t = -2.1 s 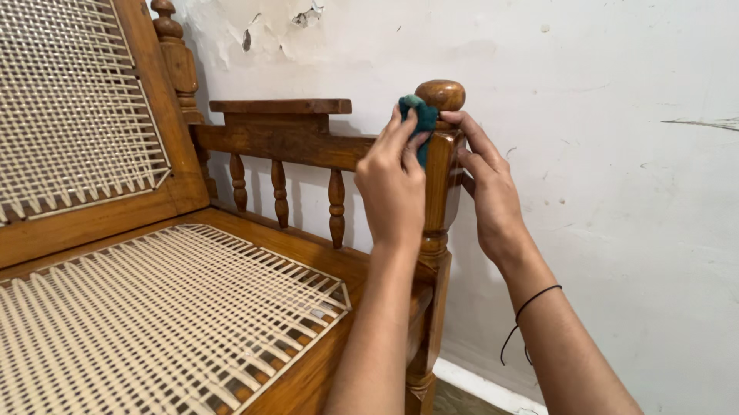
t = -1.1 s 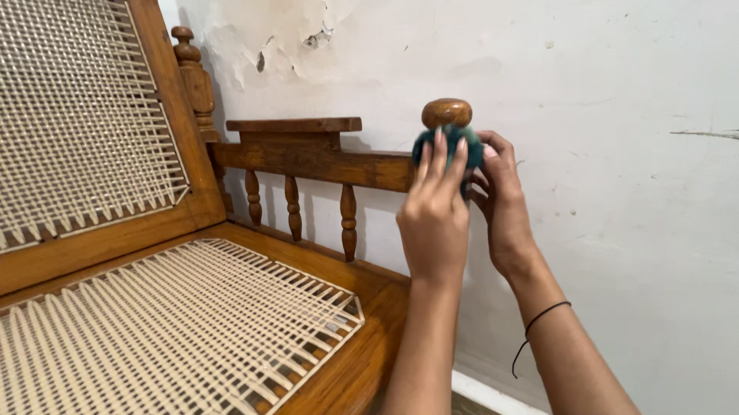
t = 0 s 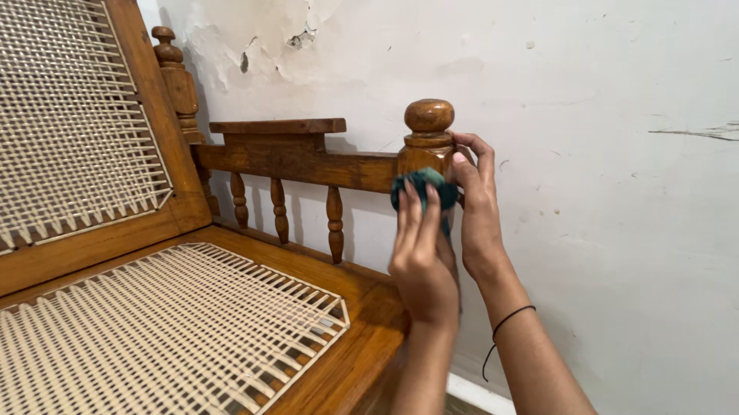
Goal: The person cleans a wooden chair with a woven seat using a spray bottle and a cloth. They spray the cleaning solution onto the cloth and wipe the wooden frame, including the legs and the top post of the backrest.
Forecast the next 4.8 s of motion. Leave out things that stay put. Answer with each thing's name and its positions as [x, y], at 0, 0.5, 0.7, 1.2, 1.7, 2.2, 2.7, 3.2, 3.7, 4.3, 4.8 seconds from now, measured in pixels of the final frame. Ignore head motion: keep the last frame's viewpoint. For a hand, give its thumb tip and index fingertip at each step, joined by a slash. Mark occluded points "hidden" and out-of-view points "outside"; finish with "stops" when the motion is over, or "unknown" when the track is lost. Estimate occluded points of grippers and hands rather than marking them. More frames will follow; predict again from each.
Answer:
dark green cloth: [425, 189] [430, 193] [426, 171] [428, 167] [433, 192] [431, 198] [428, 212] outside outside outside [489, 344]
clear spray bottle with white nozzle: hidden hidden hidden hidden hidden hidden hidden hidden outside outside [554, 398]
left hand: [433, 206]/[434, 181] [438, 211]/[439, 186] [433, 191]/[437, 166] [440, 190]/[440, 163] [445, 211]/[442, 186] [438, 218]/[439, 196] [435, 229]/[435, 205] [523, 389]/[524, 381] outside outside [473, 299]/[476, 300]
right hand: [460, 159]/[455, 140] [470, 155]/[456, 140] [467, 155]/[454, 141] [470, 157]/[454, 142] [472, 159]/[457, 140] [479, 156]/[450, 144] [472, 164]/[448, 146] [522, 367]/[515, 350] outside outside [542, 354]/[568, 307]

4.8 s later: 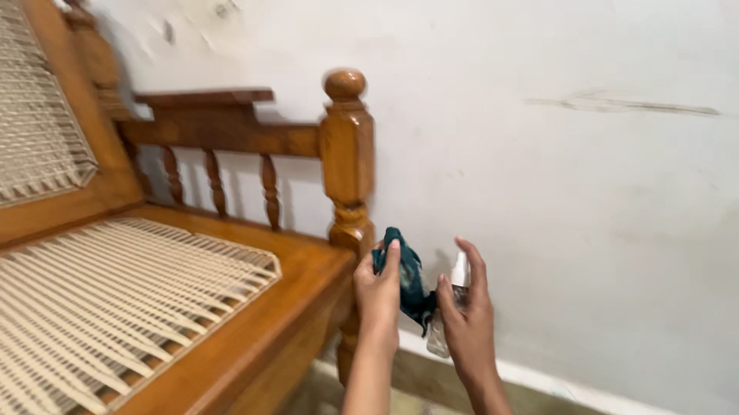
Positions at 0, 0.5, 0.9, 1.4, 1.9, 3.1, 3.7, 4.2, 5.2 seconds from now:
dark green cloth: [408, 280] [293, 219] [256, 223] [215, 231] [201, 249] [248, 49] [375, 94] [364, 85] [368, 127]
clear spray bottle with white nozzle: [449, 308] [324, 240] [297, 234] [246, 243] [236, 253] [143, 241] stops
left hand: [393, 244]/[398, 248] [272, 176]/[280, 182] [226, 193]/[257, 200] [176, 195]/[213, 206] [139, 225]/[169, 220] [215, 24]/[240, 51] [317, 79]/[323, 103] [305, 84]/[335, 137] [301, 85]/[300, 88]
right hand: [441, 277]/[461, 241] [313, 238]/[319, 180] [284, 226]/[296, 177] [231, 233]/[240, 164] [222, 241]/[238, 174] [250, 50]/[226, 62] [370, 101]/[372, 93] [350, 81]/[349, 102] [367, 94]/[350, 106]

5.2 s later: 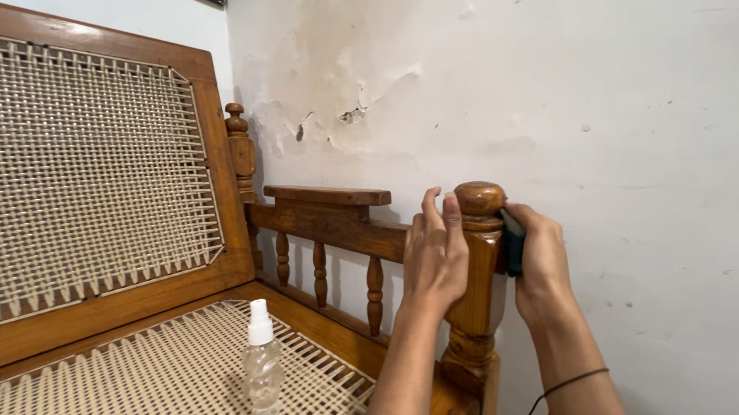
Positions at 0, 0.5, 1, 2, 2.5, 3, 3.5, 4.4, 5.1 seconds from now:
dark green cloth: [513, 242] [507, 244] [505, 244] [505, 210] [505, 234] [510, 219] [507, 223] [511, 245] [505, 228]
left hand: [449, 202]/[432, 189] [452, 203]/[434, 190] [449, 201]/[438, 202] [456, 206]/[420, 183] [459, 207]/[420, 185] [462, 209]/[423, 187] [461, 210]/[421, 187] [450, 208]/[423, 187] [443, 209]/[427, 186]
right hand: [515, 205]/[491, 214] [512, 204]/[491, 220] [513, 207]/[493, 224] [518, 220]/[499, 210] [518, 223]/[498, 215] [521, 233]/[511, 217] [520, 231]/[508, 220] [495, 285]/[490, 246] [506, 266]/[498, 235]

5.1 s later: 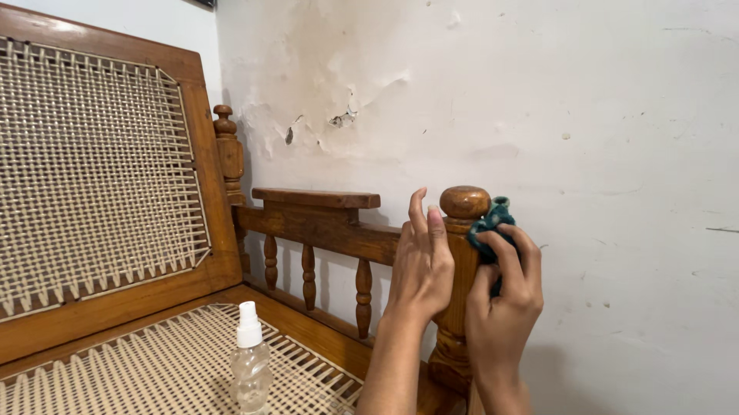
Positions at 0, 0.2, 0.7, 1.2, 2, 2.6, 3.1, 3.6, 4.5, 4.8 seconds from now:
dark green cloth: [492, 229] [497, 238] [492, 215] [521, 253] [388, 217] [454, 227] [446, 226] [450, 228] [440, 225] [454, 226]
left hand: [433, 211]/[417, 189] [432, 210]/[416, 190] [431, 208]/[418, 190] [424, 206]/[409, 186] [367, 184]/[363, 195] [499, 252]/[456, 231] [467, 236]/[462, 221] [451, 226]/[449, 221] [453, 224]/[444, 226] [454, 223]/[454, 238]
right hand: [493, 265]/[486, 236] [511, 247]/[500, 229] [488, 230]/[492, 216] [522, 247]/[523, 226] [424, 177]/[414, 179] [479, 174]/[450, 184] [495, 217]/[466, 221] [508, 230]/[478, 221] [501, 232]/[471, 221] [497, 233]/[474, 227]

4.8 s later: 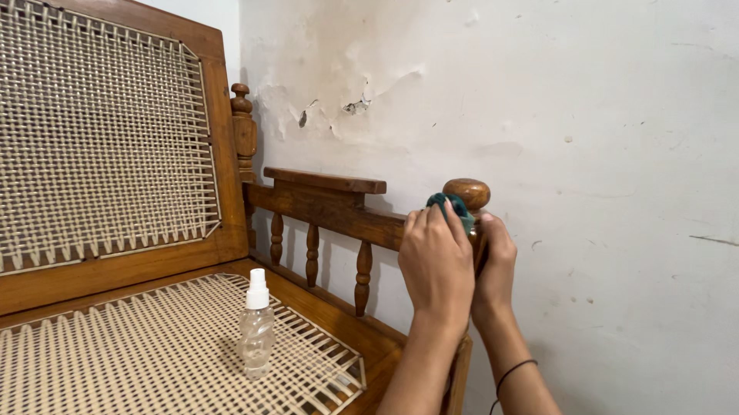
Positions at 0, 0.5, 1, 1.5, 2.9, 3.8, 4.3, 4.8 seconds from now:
dark green cloth: [450, 209] [444, 219] [441, 219] [442, 224] [536, 204] [454, 188] [492, 191] [492, 197]
left hand: [450, 206]/[450, 220] [444, 215]/[440, 222] [439, 211]/[434, 222] [437, 216]/[441, 226] [450, 196]/[434, 169] [407, 176]/[397, 164] [458, 172]/[448, 164] [451, 168]/[457, 172]
right hand: [489, 218]/[469, 212] [442, 277]/[487, 240] [445, 283]/[486, 250] [440, 283]/[484, 248] [551, 205]/[551, 185] [447, 198]/[456, 162] [494, 182]/[473, 184] [493, 183]/[474, 184]

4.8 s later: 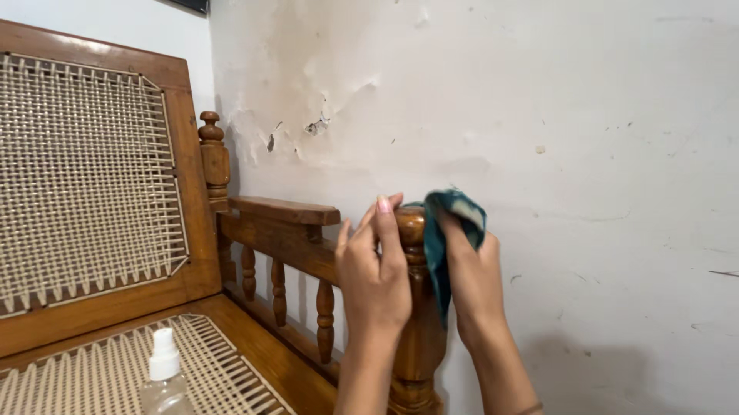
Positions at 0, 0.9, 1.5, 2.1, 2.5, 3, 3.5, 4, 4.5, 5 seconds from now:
dark green cloth: [450, 228] [459, 247] [458, 294] [444, 326] [443, 334] [430, 308] [441, 315] [459, 314] [461, 311] [450, 309]
left hand: [378, 202]/[403, 200] [419, 216]/[371, 202] [444, 210]/[389, 197] [467, 228]/[398, 207] [462, 245]/[422, 236] [433, 219]/[358, 209] [419, 212]/[359, 209] [485, 268]/[349, 208] [471, 266]/[341, 211] [458, 244]/[363, 212]
right hand: [448, 212]/[431, 212] [448, 242]/[441, 231] [462, 289]/[449, 283] [441, 312]/[439, 299] [442, 322]/[437, 314] [429, 306]/[448, 274] [447, 311]/[457, 281] [462, 312]/[467, 280] [461, 309]/[477, 275] [446, 309]/[458, 277]

